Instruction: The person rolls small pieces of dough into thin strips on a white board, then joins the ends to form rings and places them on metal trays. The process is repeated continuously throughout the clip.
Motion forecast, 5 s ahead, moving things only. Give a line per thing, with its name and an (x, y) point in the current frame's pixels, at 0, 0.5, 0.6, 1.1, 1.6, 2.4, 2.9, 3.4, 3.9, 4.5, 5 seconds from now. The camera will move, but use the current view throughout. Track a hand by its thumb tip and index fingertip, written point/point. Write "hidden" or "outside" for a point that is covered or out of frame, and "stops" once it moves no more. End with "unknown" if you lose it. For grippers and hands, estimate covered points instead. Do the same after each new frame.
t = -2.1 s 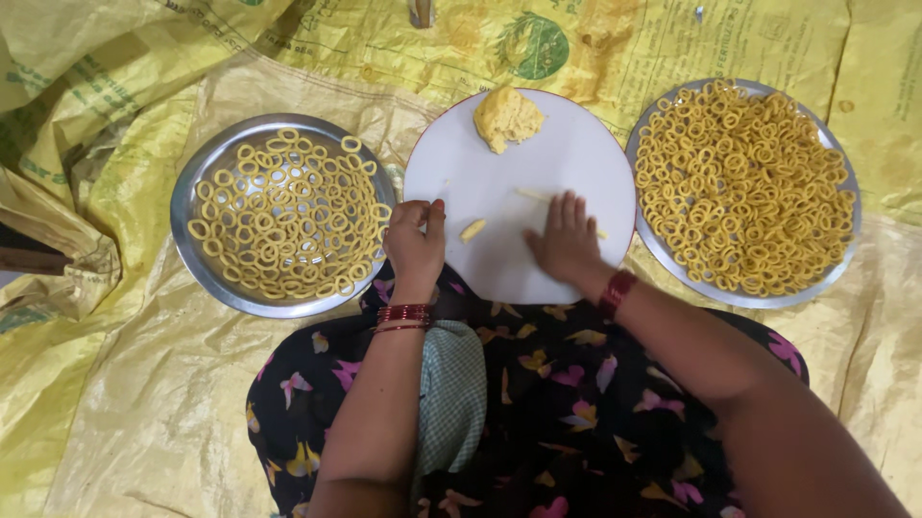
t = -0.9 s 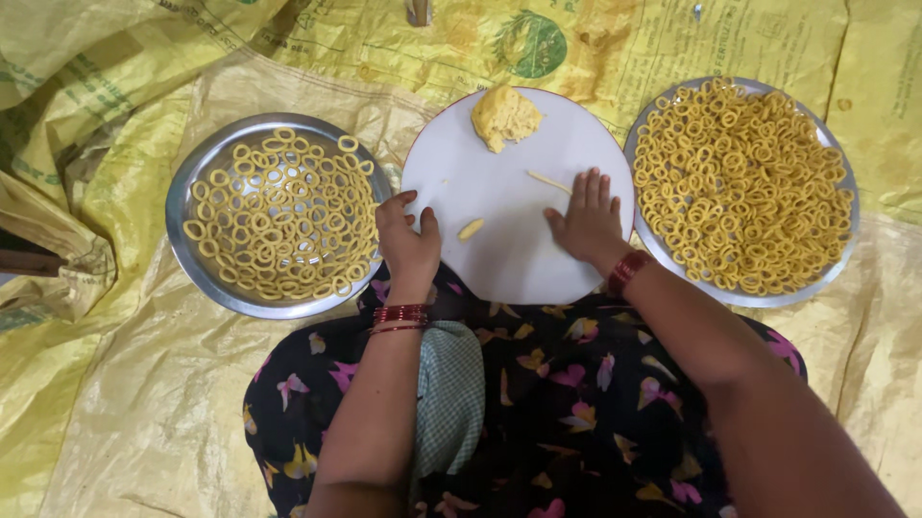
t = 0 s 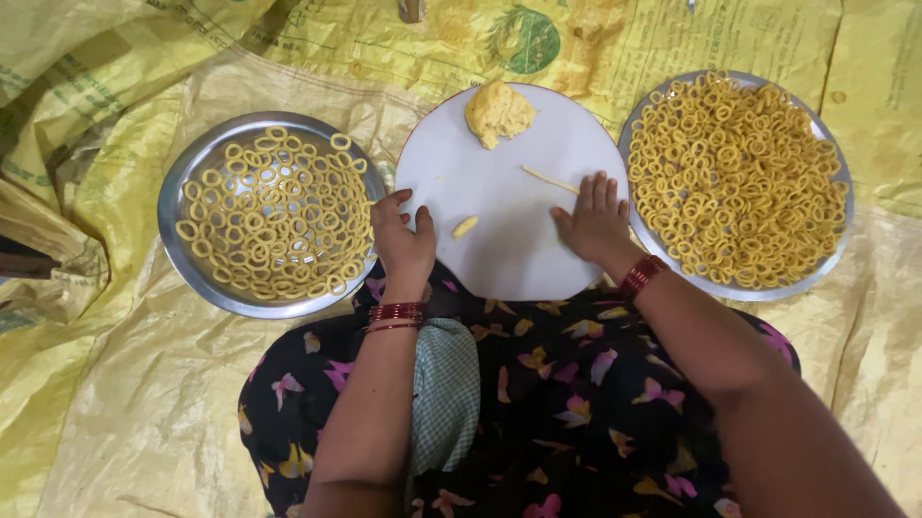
long thin dough strip: (568, 187) (548, 212) (549, 212) (548, 209) (549, 189) (556, 218) (543, 210) (555, 207) (531, 203) (525, 202) (513, 214)
left hand: (425, 210)/(408, 194) (422, 210)/(404, 194) (423, 209)/(405, 193) (423, 210)/(405, 193) (424, 209)/(406, 193) (424, 208)/(406, 193) (424, 210)/(406, 193) (425, 210)/(407, 194) (426, 212)/(407, 196) (471, 231)/(472, 219) (479, 232)/(480, 215)
right hand: (554, 208)/(590, 174) (523, 263)/(554, 225) (524, 255)/(552, 217) (527, 257)/(554, 215) (528, 214)/(560, 177) (494, 211)/(526, 174) (487, 257)/(508, 215) (484, 198)/(506, 159) (545, 235)/(549, 234) (535, 208)/(534, 201) (524, 217)/(523, 220)

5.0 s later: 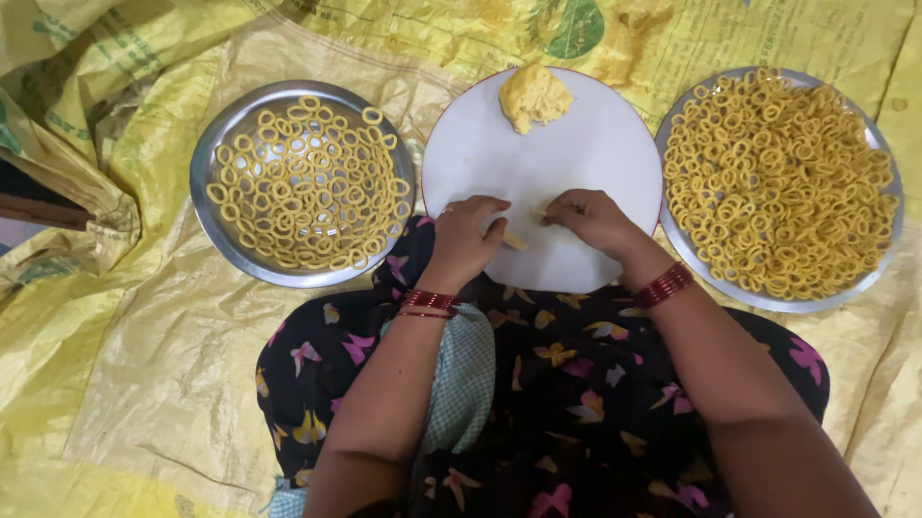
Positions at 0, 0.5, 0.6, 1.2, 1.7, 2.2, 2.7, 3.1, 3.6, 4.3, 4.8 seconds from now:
long thin dough strip: (546, 213) (548, 227) (558, 215) (583, 210) (583, 210) (583, 210) (562, 228) (562, 229) (567, 225) (571, 219) (575, 190)
short dough length for a ring: hidden (520, 223) (513, 219) (513, 214) (516, 215) (507, 218) (498, 224) (482, 228) hidden hidden hidden
left hand: (505, 224)/(507, 207) (517, 229)/(519, 227) (513, 217)/(517, 221) (503, 208)/(512, 213) (508, 218)/(517, 218) (499, 204)/(512, 215) (496, 206)/(511, 213) (492, 209)/(504, 215) (353, 172)/(347, 194) (411, 187)/(397, 193) (418, 190)/(406, 199)
right hand: (551, 212)/(550, 215) (554, 208)/(549, 205) (563, 200)/(569, 193) (542, 208)/(533, 203) (531, 216)/(515, 190) (557, 209)/(552, 176) (555, 213)/(544, 208) (559, 222)/(552, 214) (564, 217)/(560, 207) (574, 223)/(563, 212) (608, 192)/(600, 171)

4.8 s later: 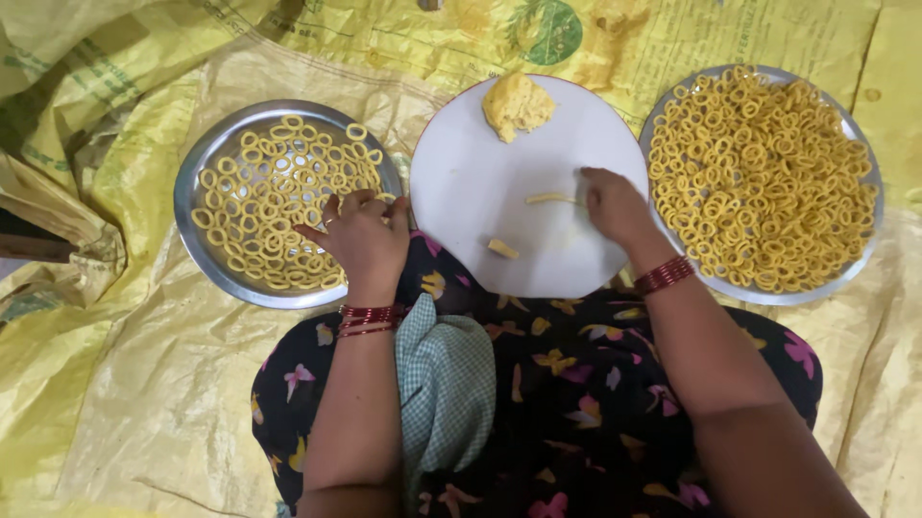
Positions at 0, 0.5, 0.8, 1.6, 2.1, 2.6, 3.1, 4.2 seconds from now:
long thin dough strip: (559, 197) (562, 211) (565, 189) (571, 191) (561, 201) (564, 203) (566, 186) (575, 162)
left hand: (402, 203)/(391, 213) (400, 200)/(390, 207) (382, 213)/(379, 202) (389, 213)/(388, 214) (398, 214)/(391, 213) (524, 304)/(521, 283) (523, 352)/(530, 346) (544, 356)/(530, 350)
right hand: (595, 194)/(585, 174) (512, 250)/(540, 208) (513, 192)/(543, 153) (498, 195)/(523, 155) (501, 242)/(516, 195) (508, 229)/(518, 198) (645, 170)/(636, 164) (572, 146)/(572, 160)

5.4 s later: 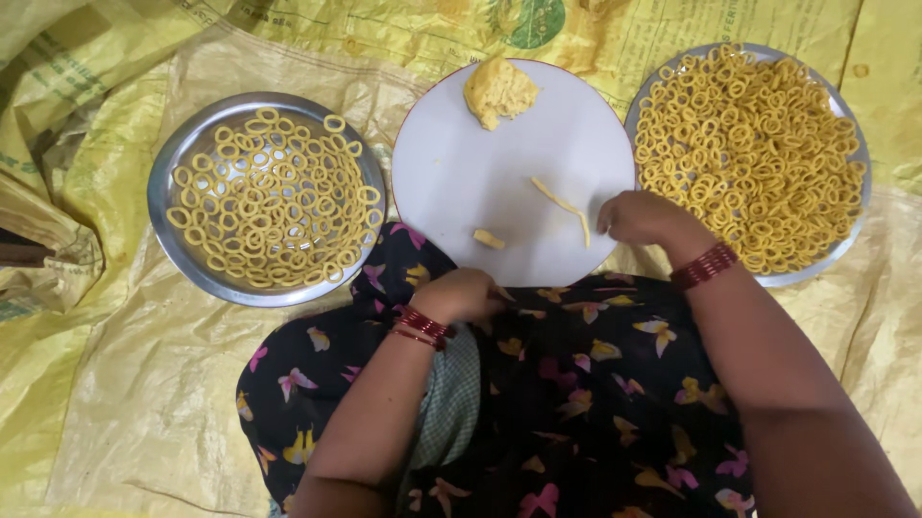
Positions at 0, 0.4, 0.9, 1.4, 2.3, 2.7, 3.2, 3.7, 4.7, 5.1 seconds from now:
left hand: (497, 307)/(488, 304) (478, 249)/(467, 247) (462, 215)/(447, 225) (453, 214)/(439, 223) (451, 206)/(437, 218) (447, 206)/(434, 218) (449, 207)/(435, 218) (448, 206)/(434, 219) (444, 200)/(431, 221) (444, 200)/(432, 220)
right hand: (611, 230)/(600, 227) (573, 157)/(591, 135) (496, 214)/(514, 173) (576, 131)/(604, 102) (523, 147)/(545, 112) (523, 143)/(548, 108) (502, 192)/(515, 152) (575, 126)/(605, 101) (604, 153)/(635, 122) (519, 227)/(529, 184)

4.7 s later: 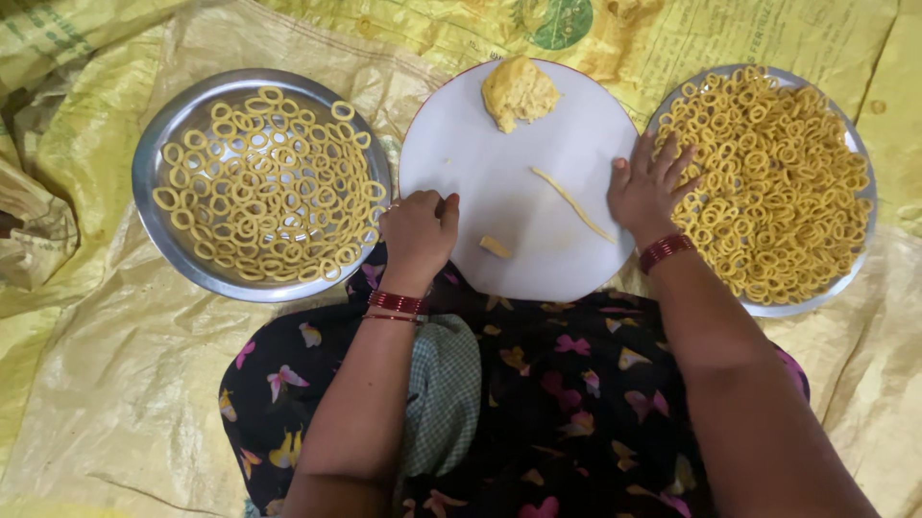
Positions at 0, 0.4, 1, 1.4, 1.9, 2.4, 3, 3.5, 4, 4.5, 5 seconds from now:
long thin dough strip: (572, 203) (573, 196) (575, 185) (575, 192) (576, 201) (567, 207) (555, 214) (544, 217) (541, 249) (541, 252) (585, 220)
left hand: (454, 199)/(438, 220) (454, 199)/(440, 219) (455, 201)/(438, 220) (456, 200)/(439, 219) (448, 198)/(437, 218) (450, 199)/(438, 222) (435, 216)/(437, 207) (470, 224)/(474, 215) (513, 229)/(520, 257) (517, 237)/(518, 257) (497, 210)/(522, 238)
right hand: (617, 163)/(649, 134) (525, 231)/(538, 187) (593, 175)/(616, 140) (519, 226)/(532, 183) (590, 152)/(621, 127) (506, 205)/(522, 162) (557, 273)/(554, 237) (553, 233)/(553, 222) (548, 236)/(535, 230) (544, 241)/(533, 235) (599, 193)/(588, 187)

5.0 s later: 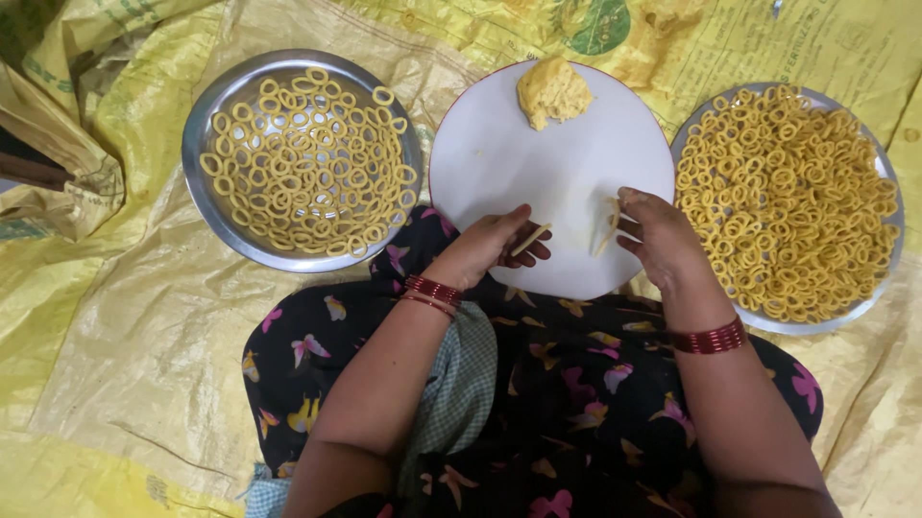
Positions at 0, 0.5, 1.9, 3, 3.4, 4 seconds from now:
long thin dough strip: (611, 224) (597, 210) hidden hidden hidden hidden
left hand: (526, 206)/(548, 236) (539, 224)/(545, 243) (531, 221)/(546, 227) (531, 217)/(552, 225) (537, 224)/(542, 229) (528, 228)/(535, 216)
right hand: (629, 198)/(617, 192) (621, 206)/(627, 189) (676, 169)/(599, 185) (611, 198)/(584, 205) stops

